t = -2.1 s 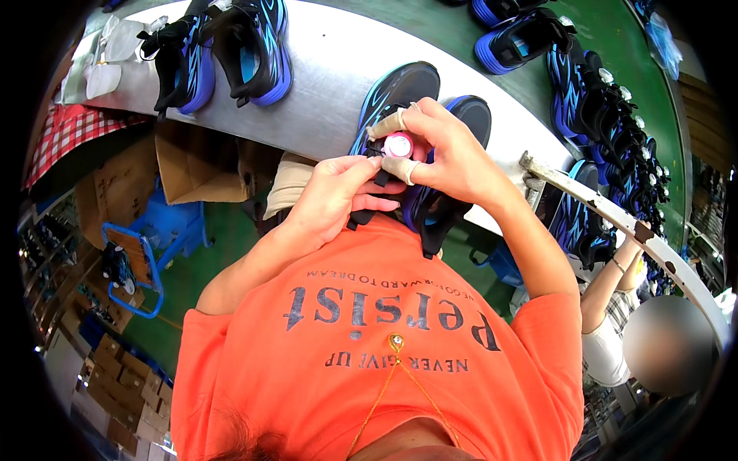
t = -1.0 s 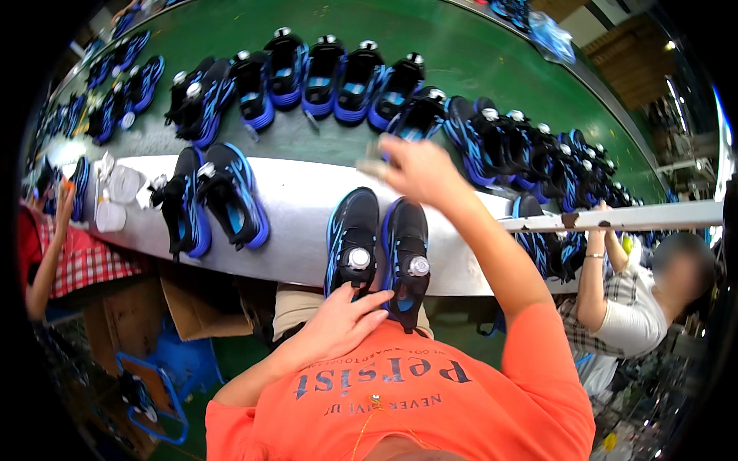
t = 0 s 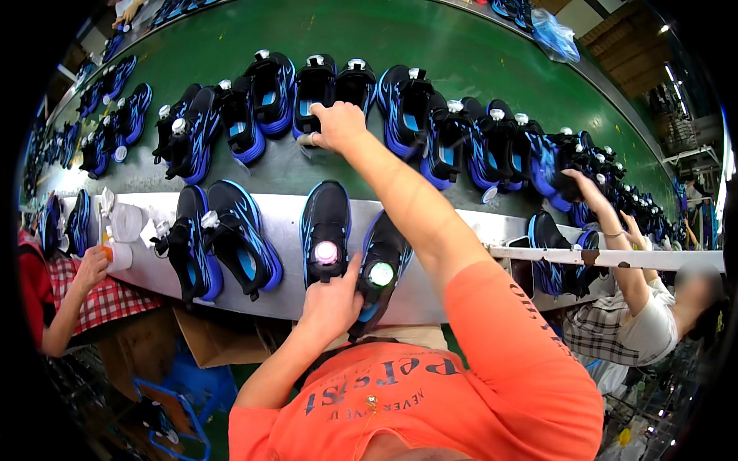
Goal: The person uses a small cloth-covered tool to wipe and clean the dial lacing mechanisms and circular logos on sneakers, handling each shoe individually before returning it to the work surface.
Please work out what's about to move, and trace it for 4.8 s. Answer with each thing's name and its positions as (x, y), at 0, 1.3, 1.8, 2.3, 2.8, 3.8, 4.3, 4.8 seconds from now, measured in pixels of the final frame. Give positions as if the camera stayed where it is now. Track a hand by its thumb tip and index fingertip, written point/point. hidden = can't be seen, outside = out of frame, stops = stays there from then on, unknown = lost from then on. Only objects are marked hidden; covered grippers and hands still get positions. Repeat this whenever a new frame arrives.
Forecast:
black and blue dial sneaker: (326, 234) (240, 133) stops
black and blue dial sneaker: (379, 271) (316, 110) stops
black and blue dial sneaker: (312, 95) (392, 188) (434, 284) (545, 335) (538, 266) (524, 279) stops
black and blue dial sneaker: (354, 92) (436, 196) (476, 280) (562, 343) (568, 266) (550, 281) stops
black and blue dial sneaker: (240, 118) (221, 103) (194, 102) (328, 261) (332, 253) (350, 289) (334, 278) (334, 278)
black and blue dial sneaker: (272, 92) (244, 108) (232, 96) (369, 248) (370, 246) (396, 263) (426, 281) (422, 288)
left hand: (355, 295)/(354, 253) (236, 126)/(232, 110) (204, 114)/(201, 104) (336, 297)/(331, 280) (346, 303)/(342, 289) (343, 304)/(355, 275) (389, 279)/(389, 272) (402, 271)/(390, 275)
right hand: (305, 143)/(320, 118) (428, 239)/(432, 219) (455, 335)/(464, 321) (546, 377)/(550, 356) (535, 309)/(551, 301) (410, 261)/(413, 230) (444, 309)/(434, 257) (436, 294)/(422, 276)

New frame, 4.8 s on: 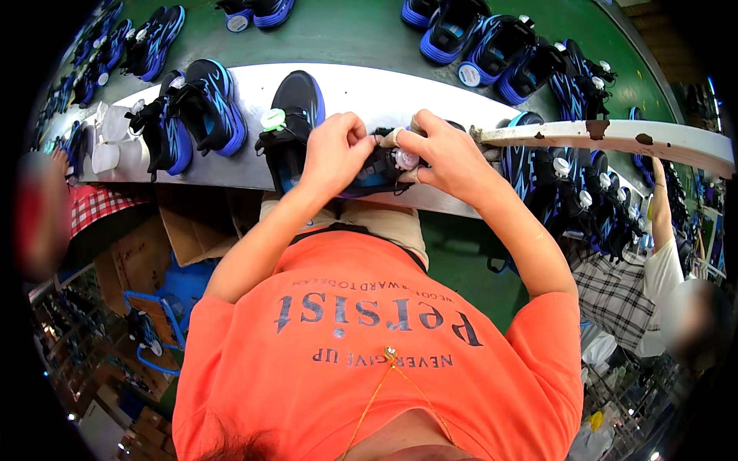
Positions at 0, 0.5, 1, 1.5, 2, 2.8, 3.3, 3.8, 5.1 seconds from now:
black and blue dial sneaker: (291, 127) (291, 127) (291, 127) (314, 136) (316, 133) (316, 147) (322, 150) (324, 150) (322, 159)
left hand: (374, 136)/(362, 142) (390, 172)/(389, 183) (292, 182)/(285, 163) (280, 139)/(281, 134) (322, 167)/(333, 175) (335, 160)/(329, 137) (323, 164)/(339, 145) (329, 166)/(335, 150) (379, 189)/(395, 188)
right hand: (414, 172)/(398, 144) (404, 173)/(388, 130) (377, 123)/(355, 88) (328, 165)/(302, 141) (314, 157)/(294, 130) (399, 187)/(386, 161) (396, 186)/(399, 156) (407, 180)/(408, 164) (394, 181)/(384, 149)

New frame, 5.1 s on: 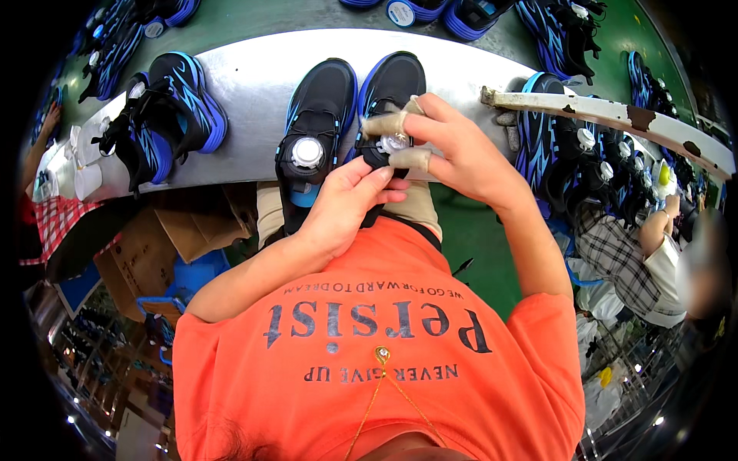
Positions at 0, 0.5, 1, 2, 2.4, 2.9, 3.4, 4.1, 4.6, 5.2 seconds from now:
black and blue dial sneaker: (314, 138) (314, 138) (314, 138) (314, 138) (314, 138) (314, 138) (318, 153) (313, 147) (314, 146) (317, 135)
left hand: (383, 165)/(401, 161) (386, 169)/(405, 162) (391, 165)/(407, 164) (391, 162)/(410, 166) (388, 166)/(409, 166) (388, 165)/(410, 162) (331, 167)/(334, 132) (320, 170)/(329, 132) (333, 175)/(315, 138) (341, 231)/(353, 194)
right hand: (400, 157)/(385, 121) (390, 159)/(386, 123) (388, 129)/(384, 106) (388, 159)/(386, 137) (394, 159)/(394, 128) (389, 155)/(393, 124) (298, 93)/(296, 63) (299, 94)/(297, 66) (302, 96)/(298, 69) (320, 12)/(324, 3)

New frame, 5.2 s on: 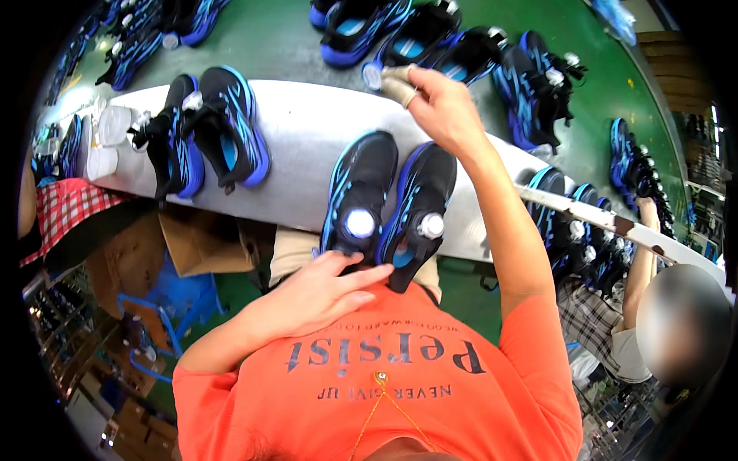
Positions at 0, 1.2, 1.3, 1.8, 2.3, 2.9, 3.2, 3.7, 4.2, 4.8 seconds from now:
black and blue dial sneaker: (357, 202) outside (221, 9) stops
black and blue dial sneaker: (417, 213) outside (247, 22) stops
black and blue dial sneaker: (332, 12) (332, 12) outside (352, 156) (352, 166) (361, 159) (361, 159) (361, 159) (361, 159) (353, 148)
black and blue dial sneaker: (363, 28) (495, 44) (482, 48) (405, 188) (408, 194) (428, 209) (434, 205) (439, 218) (436, 222) (426, 236)
left hand: (367, 292)/(381, 261) outside (321, 5)/outside (349, 235)/(347, 219) (349, 170)/(371, 133) (383, 210)/(395, 188) (391, 201)/(391, 190) (412, 217)/(397, 222) (415, 231)/(421, 236) (324, 172)/(321, 147)
right hand: (387, 85)/(389, 74) (498, 91)/(505, 73) (484, 92)/(489, 73) (407, 269)/(398, 252) (425, 205)/(420, 171) (448, 229)/(440, 174) (433, 225)/(423, 171) (445, 221)/(432, 197) (429, 224)/(420, 185) (398, 160)/(375, 95)

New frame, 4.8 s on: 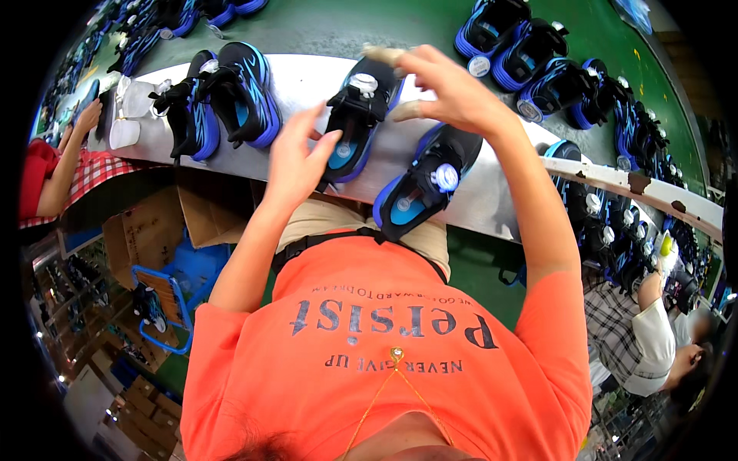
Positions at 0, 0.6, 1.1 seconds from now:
black and blue dial sneaker: (359, 113) (379, 131) (379, 125)
left hand: (330, 135)/(328, 112) (367, 145)/(367, 155) (370, 150)/(377, 156)
right hand: (398, 120)/(374, 61) (393, 146)/(360, 114) (377, 132)/(347, 88)

